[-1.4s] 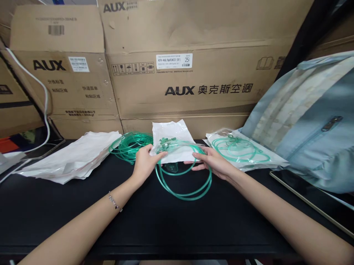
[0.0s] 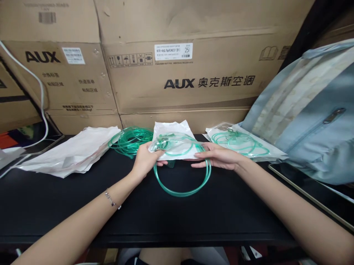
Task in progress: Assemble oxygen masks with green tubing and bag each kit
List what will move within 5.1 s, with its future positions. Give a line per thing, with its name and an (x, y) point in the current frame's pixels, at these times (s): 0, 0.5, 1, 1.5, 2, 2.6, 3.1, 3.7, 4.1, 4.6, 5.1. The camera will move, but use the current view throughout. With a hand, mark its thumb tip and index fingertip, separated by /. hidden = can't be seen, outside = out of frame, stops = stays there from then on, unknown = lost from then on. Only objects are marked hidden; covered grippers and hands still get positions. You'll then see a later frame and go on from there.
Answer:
white and clear plastic pouch: (174, 141) (172, 140) (162, 136) (159, 191) (155, 186) (153, 191) (156, 185) (178, 190) (183, 192) (186, 194) (191, 195)
oxygen mask with coiled green tubing: (180, 163) (183, 161) (194, 153) (196, 159) (178, 142) (185, 148) (168, 134) (163, 137) (167, 140) (171, 153) (175, 166)
left hand: (167, 150)/(164, 147) (172, 152)/(162, 144) (168, 180)/(164, 159) (175, 152)/(174, 154) (166, 147)/(163, 149) (164, 145)/(164, 151) (157, 135)/(156, 132) (164, 104)/(162, 95) (174, 118)/(170, 118) (172, 128)/(177, 126) (179, 137)/(180, 138)
right hand: (193, 155)/(184, 146) (191, 147)/(186, 146) (195, 132)/(188, 128) (178, 149)/(169, 147) (193, 124)/(189, 104) (192, 138)/(187, 135) (194, 116)/(187, 120) (187, 141)/(182, 134) (191, 141)/(183, 133) (190, 139)/(182, 135) (190, 138)/(182, 133)

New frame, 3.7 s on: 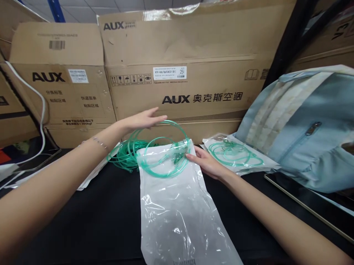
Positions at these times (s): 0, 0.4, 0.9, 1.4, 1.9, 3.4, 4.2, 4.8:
white and clear plastic pouch: (178, 206) (183, 208) (186, 210) (191, 210) (191, 210) (190, 207) (181, 211) (175, 204)
oxygen mask with coiled green tubing: (162, 151) (165, 154) (170, 167) (174, 180) (175, 184) (184, 197) (179, 207) (173, 198)
left hand: (163, 120)/(160, 111) (171, 133)/(168, 133) (170, 142)/(175, 140) (177, 151)/(178, 151) (173, 153)/(176, 154) (174, 148)/(169, 150) (162, 155)/(156, 144) (184, 174)/(186, 166)
right hand: (185, 155)/(180, 148) (189, 155)/(181, 147) (188, 153)/(180, 148) (188, 152)/(179, 147) (188, 151)/(182, 147) (193, 145)/(188, 145) (185, 158)/(186, 156) (188, 151)/(186, 152)

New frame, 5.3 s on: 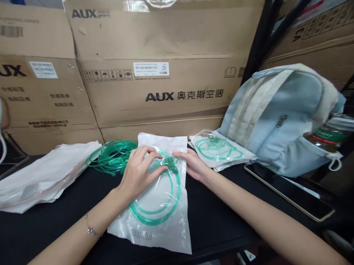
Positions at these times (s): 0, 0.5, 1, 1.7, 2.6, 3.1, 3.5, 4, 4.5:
white and clear plastic pouch: (157, 191) (158, 181) (159, 180) (159, 179) (218, 142) (222, 140) (214, 144) (218, 143) (218, 143)
oxygen mask with coiled green tubing: (157, 187) (155, 180) (157, 180) (156, 178) (218, 143) (220, 141) (213, 144) (218, 144) (217, 144)
left hand: (164, 165)/(161, 158) (152, 157)/(150, 154) (146, 150)/(147, 151) (137, 149)/(142, 154) (141, 149)/(146, 147) (147, 153)/(152, 152) (153, 157)/(158, 158) (150, 162)/(155, 161) (152, 202)/(153, 176)
right hand: (171, 154)/(170, 149) (170, 153)/(164, 154) (171, 151)/(167, 154) (170, 152)/(167, 155) (228, 136)/(229, 128) (203, 147)/(206, 137) (214, 139)/(212, 140) (203, 140)/(202, 130) (159, 211)/(151, 186)

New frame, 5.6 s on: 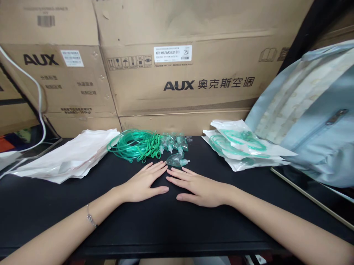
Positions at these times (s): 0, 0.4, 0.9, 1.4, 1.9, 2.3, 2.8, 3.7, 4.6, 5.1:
clear green oxygen mask: (176, 160) (176, 160) (178, 163) (179, 163) (176, 165) (170, 163) (175, 169) (181, 159) (181, 162) (181, 162)
small metal nose clip: hidden hidden hidden hidden (188, 137) (176, 154) (175, 159) (173, 149) (176, 154) (177, 157)
left hand: (168, 190)/(169, 167) (164, 174)/(167, 169) (174, 166)/(179, 158) (173, 169)/(179, 169) (165, 163)/(172, 168) (160, 156)/(171, 158) (173, 161)/(175, 158) (171, 151)/(169, 153) (176, 157)/(169, 159) (178, 160)/(169, 158)
right hand: (178, 200)/(166, 179) (182, 187)/(175, 183) (190, 136)/(192, 134) unknown

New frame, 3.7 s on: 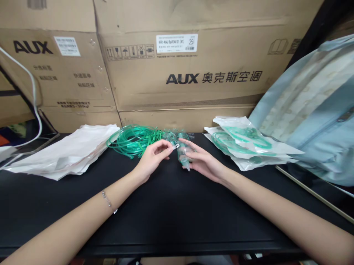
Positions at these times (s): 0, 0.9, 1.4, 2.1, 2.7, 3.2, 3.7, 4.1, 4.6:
clear green oxygen mask: (185, 156) (185, 158) (185, 159) (181, 162) (187, 164) (183, 165) (182, 164) (185, 165) (184, 169)
small metal nose clip: (176, 146) (180, 150) (181, 153) (179, 152) (183, 151) (182, 153) (180, 156) (182, 155) (184, 156)
left hand: (175, 148)/(173, 150) (180, 153)/(172, 156) (182, 157)/(172, 154) (181, 155)/(173, 158) (182, 158)/(180, 157) (183, 157)/(182, 155) (187, 159)/(183, 158) (187, 159)/(185, 158) (188, 159)/(189, 160)
right hand: (185, 154)/(179, 139) (180, 158)/(179, 154) (184, 153)/(182, 157) (181, 152)/(180, 156) (187, 147)/(179, 151) (184, 150)/(177, 145) (182, 158)/(176, 147) (185, 157)/(182, 144) (187, 155)/(180, 147)

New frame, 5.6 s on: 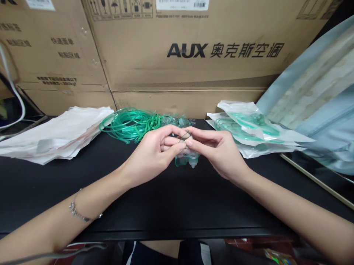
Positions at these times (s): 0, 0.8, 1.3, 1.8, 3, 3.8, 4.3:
clear green oxygen mask: (187, 154) (182, 157) (182, 157) (181, 158) (183, 160) (185, 163) (189, 163)
small metal nose clip: (185, 138) (183, 150) (184, 148) hidden (185, 149) (187, 150) (190, 152)
left hand: (190, 144)/(190, 139) (188, 147)/(183, 141) (186, 149)/(186, 149) (184, 151)/(185, 151) (182, 147)/(188, 147) (186, 150)/(173, 146) (187, 150)/(169, 144)
right hand: (185, 143)/(181, 129) (184, 150)/(190, 149) (184, 153)/(190, 154) (180, 153)/(188, 157) (189, 151)/(195, 159) (189, 154)/(198, 162) (191, 153)/(202, 163)

